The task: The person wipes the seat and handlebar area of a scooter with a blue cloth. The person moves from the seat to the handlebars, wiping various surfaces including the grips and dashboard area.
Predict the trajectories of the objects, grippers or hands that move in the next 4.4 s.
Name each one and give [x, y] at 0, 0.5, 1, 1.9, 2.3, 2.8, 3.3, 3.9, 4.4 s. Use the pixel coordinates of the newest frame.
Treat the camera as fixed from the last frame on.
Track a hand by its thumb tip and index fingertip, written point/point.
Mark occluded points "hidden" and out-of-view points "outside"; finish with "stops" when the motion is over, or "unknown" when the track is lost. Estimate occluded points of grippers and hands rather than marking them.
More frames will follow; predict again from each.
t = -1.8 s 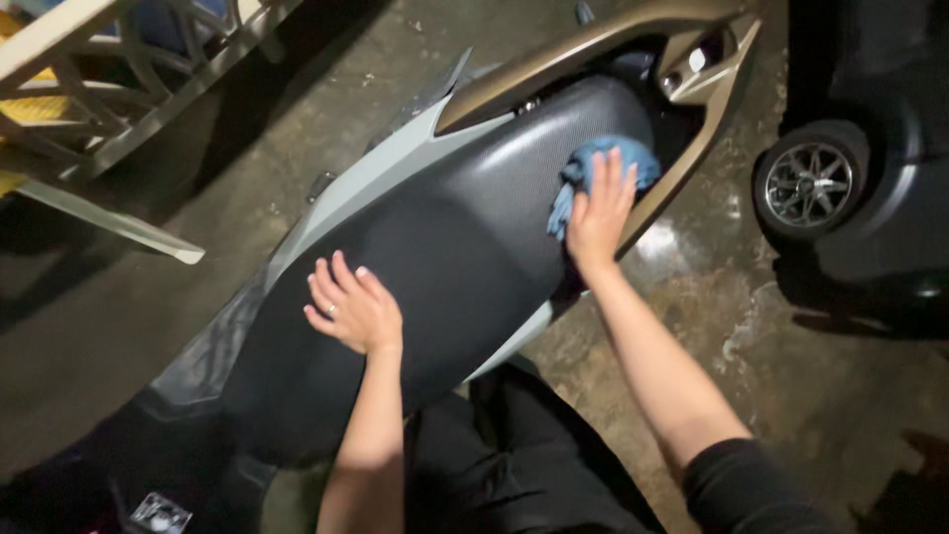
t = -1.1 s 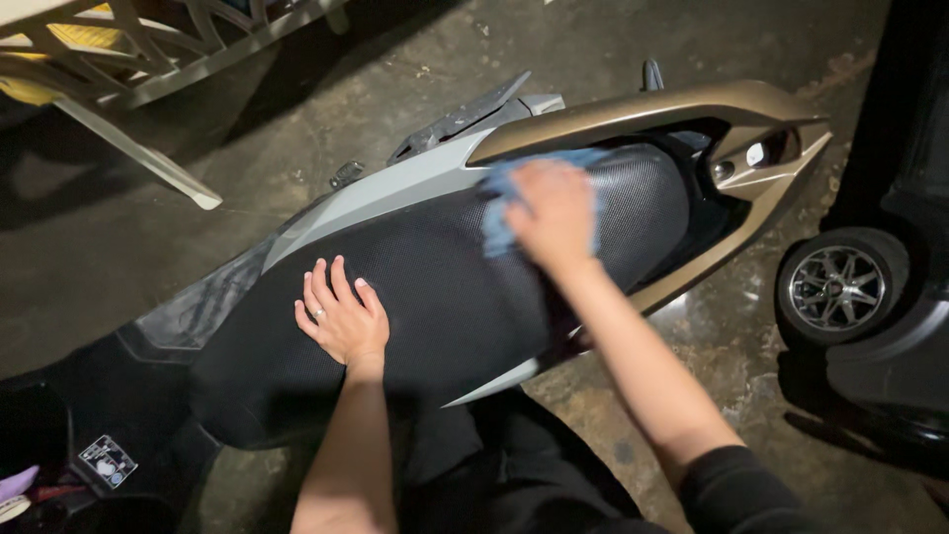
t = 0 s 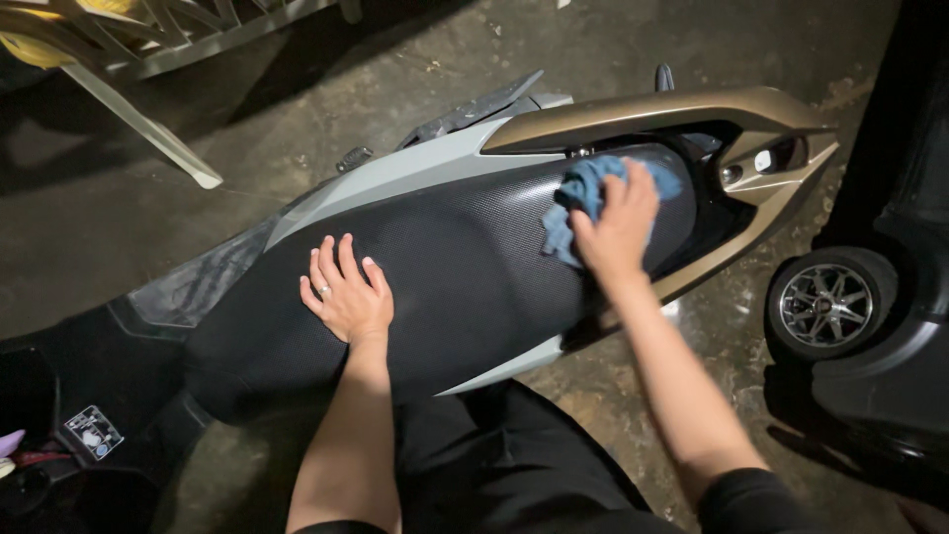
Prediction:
blue cloth: [598, 199] [543, 238] [461, 214] [394, 171] [510, 126] [352, 182] [568, 115] [516, 117] [767, 90]
right hand: [574, 210]/[603, 176] [531, 270]/[531, 232] [450, 257]/[446, 213] [369, 198]/[359, 164] [492, 127]/[505, 115] [318, 217]/[307, 186] [557, 115]/[580, 108] [488, 133]/[495, 109] [767, 82]/[781, 88]

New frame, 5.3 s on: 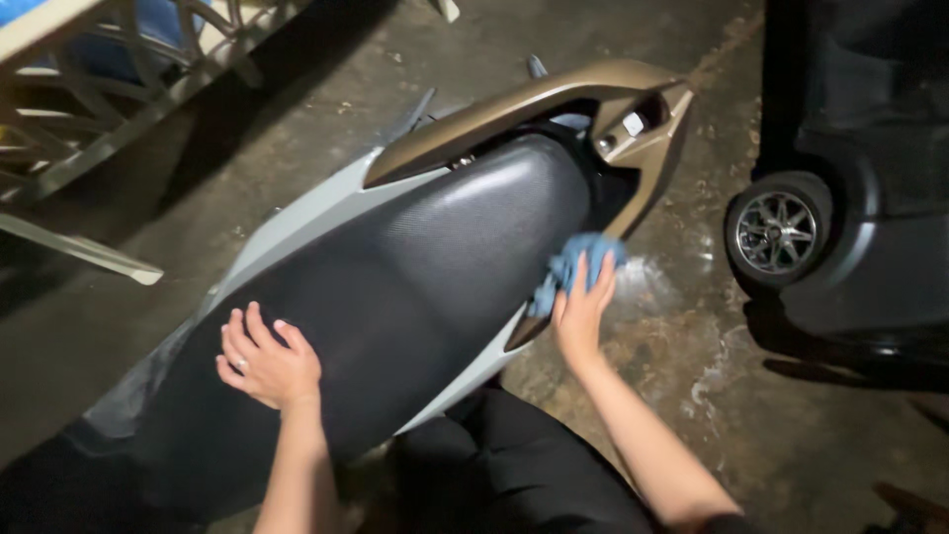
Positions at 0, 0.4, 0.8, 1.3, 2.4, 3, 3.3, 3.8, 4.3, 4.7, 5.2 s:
blue cloth: [578, 264] [605, 252] [541, 185] [388, 346] [263, 356] [275, 456] [402, 332] [454, 329] [511, 188] [486, 206] [478, 204]
left hand: [279, 323]/[253, 304] [422, 270]/[401, 238] [432, 264]/[414, 230] [302, 336]/[279, 320] [136, 504]/[104, 492] [161, 487]/[136, 467] [244, 447]/[218, 416] [347, 378]/[333, 340] [385, 284]/[353, 258] [388, 281]/[354, 257] [391, 280]/[361, 256]
right hand: [564, 293]/[582, 258] [589, 277]/[602, 242] [528, 214]/[530, 161] [409, 361]/[375, 350] [258, 395]/[246, 351] [289, 478]/[263, 461] [393, 350]/[397, 317] [455, 355]/[446, 324] [486, 203]/[471, 179] [391, 242]/[381, 228] [463, 210]/[450, 191]

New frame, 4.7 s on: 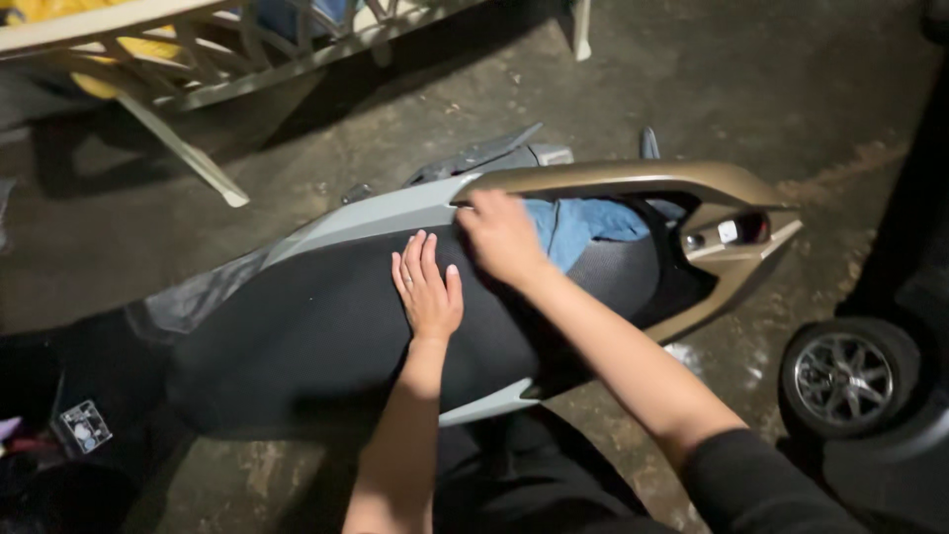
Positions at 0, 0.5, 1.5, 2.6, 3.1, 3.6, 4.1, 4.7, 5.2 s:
blue cloth: [571, 225] [561, 220] [574, 250] [465, 165] [730, 172] [658, 249] [657, 311] [746, 190] [606, 188]
left hand: [454, 267]/[431, 236] [457, 267]/[437, 237] [427, 250]/[424, 221] [414, 257]/[410, 226] [408, 254]/[405, 224] [418, 254]/[418, 224] [585, 262]/[600, 233] [579, 267]/[586, 230] [487, 257]/[482, 226]
right hand: [470, 233]/[466, 217] [545, 222]/[539, 200] [545, 260]/[556, 230] [448, 184]/[454, 156] [724, 183]/[752, 161] [636, 271]/[656, 245] [626, 320]/[671, 308] [709, 193]/[739, 162] [596, 207]/[601, 170]

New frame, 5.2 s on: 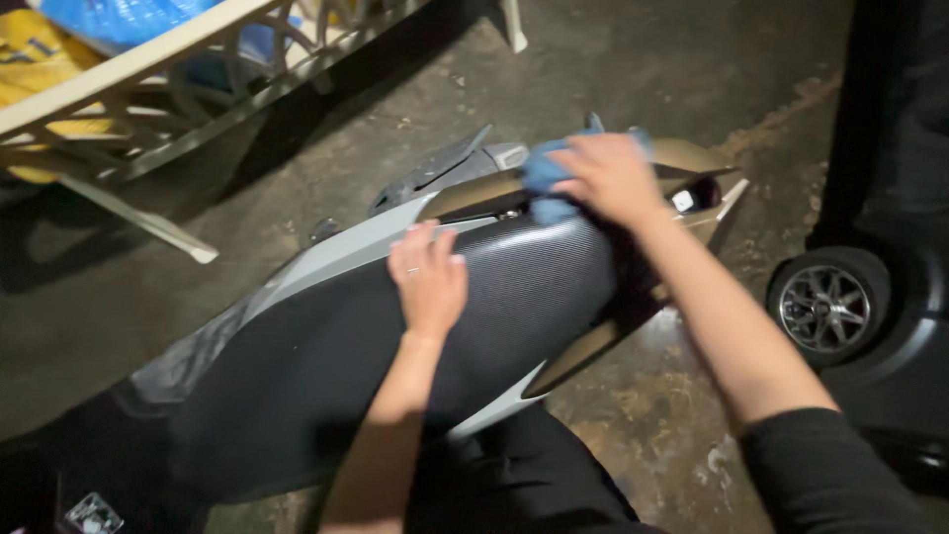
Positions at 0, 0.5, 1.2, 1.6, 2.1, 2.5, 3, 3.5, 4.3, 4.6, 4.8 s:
blue cloth: [564, 174] [424, 227] [392, 236] [458, 230] [433, 297] [588, 236] [464, 329] [457, 276] [438, 284] [507, 284] [510, 270]
left hand: [458, 260]/[448, 231] [379, 298]/[355, 272] [376, 299]/[353, 272] [374, 288]/[349, 263] [371, 289]/[348, 265] [372, 288]/[350, 263] [364, 286]/[344, 260] [370, 287]/[349, 260] stops
right hand: [557, 194]/[556, 157] [423, 255]/[397, 226] [400, 261]/[375, 239] [482, 228]/[474, 203] [402, 315]/[427, 275] [561, 257]/[589, 231] [464, 355]/[450, 338] [441, 303]/[438, 272] [425, 317]/[413, 287] [514, 322]/[497, 294] [542, 299]/[527, 260]

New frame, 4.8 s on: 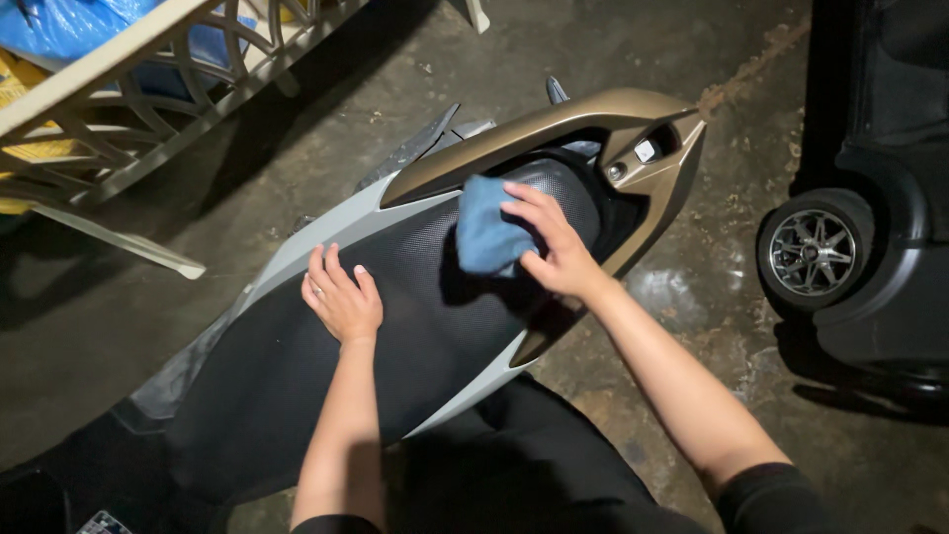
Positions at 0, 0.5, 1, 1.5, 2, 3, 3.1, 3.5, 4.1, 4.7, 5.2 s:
blue cloth: [491, 227] [474, 236] [484, 166] [342, 220] [305, 311] [187, 492] [202, 489] [314, 335] [238, 473] [394, 254] [291, 232]
left hand: [361, 268]/[332, 246] [355, 275]/[325, 254] [355, 277]/[325, 255] [354, 286]/[316, 263] [179, 434]/[127, 434] [165, 488]/[125, 483] [164, 484]/[127, 479] [239, 458]/[207, 446] [181, 463]/[157, 451] [270, 362]/[241, 347] [257, 350]/[232, 337]
right hand: [526, 254]/[506, 213] [442, 278]/[433, 237] [484, 186]/[476, 161] [346, 249]/[322, 230] [321, 369]/[280, 342] [233, 527]/[189, 514] [249, 517]/[202, 510] [339, 379]/[309, 352] [294, 499]/[235, 497] [420, 282]/[382, 249] [289, 259]/[278, 233]

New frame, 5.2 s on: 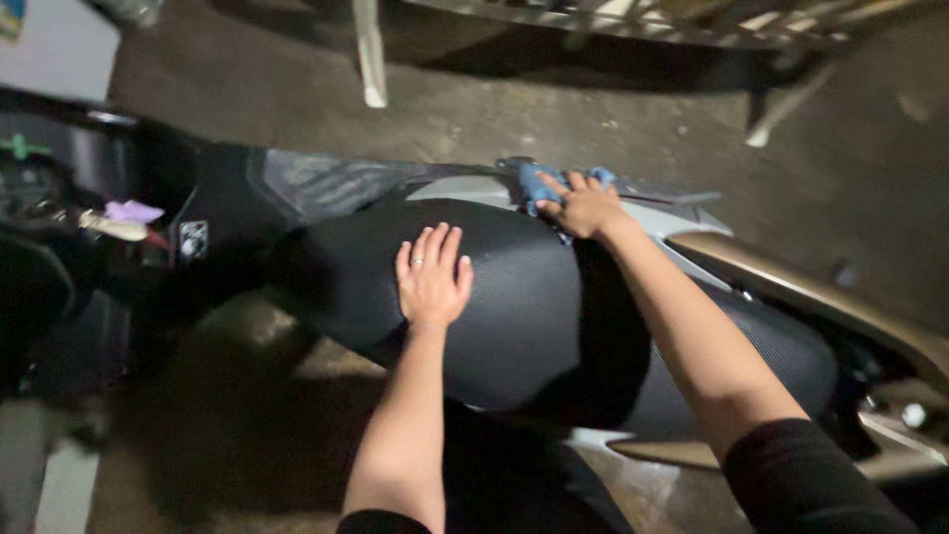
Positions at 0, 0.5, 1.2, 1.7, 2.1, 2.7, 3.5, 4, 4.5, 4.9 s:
blue cloth: [558, 187] [475, 180] [574, 212] [481, 189] [784, 242] [499, 274] [572, 351] [579, 353] [777, 387] [729, 398]
left hand: [465, 260]/[454, 231] [466, 256]/[458, 224] [463, 262]/[455, 231] [466, 266]/[459, 232] [475, 268]/[466, 236] [385, 339]/[378, 314] [372, 347]/[356, 310] [421, 344]/[395, 307] [530, 354]/[515, 319] [572, 354]/[562, 317]
right hand: [539, 207]/[541, 175] [477, 196]/[478, 183] [580, 243]/[580, 218] [479, 211]/[479, 188] [783, 252]/[794, 239] [462, 322]/[477, 275] [528, 390]/[559, 369] [531, 362]/[550, 335] [699, 368]/[757, 354] [676, 433]/[703, 406]

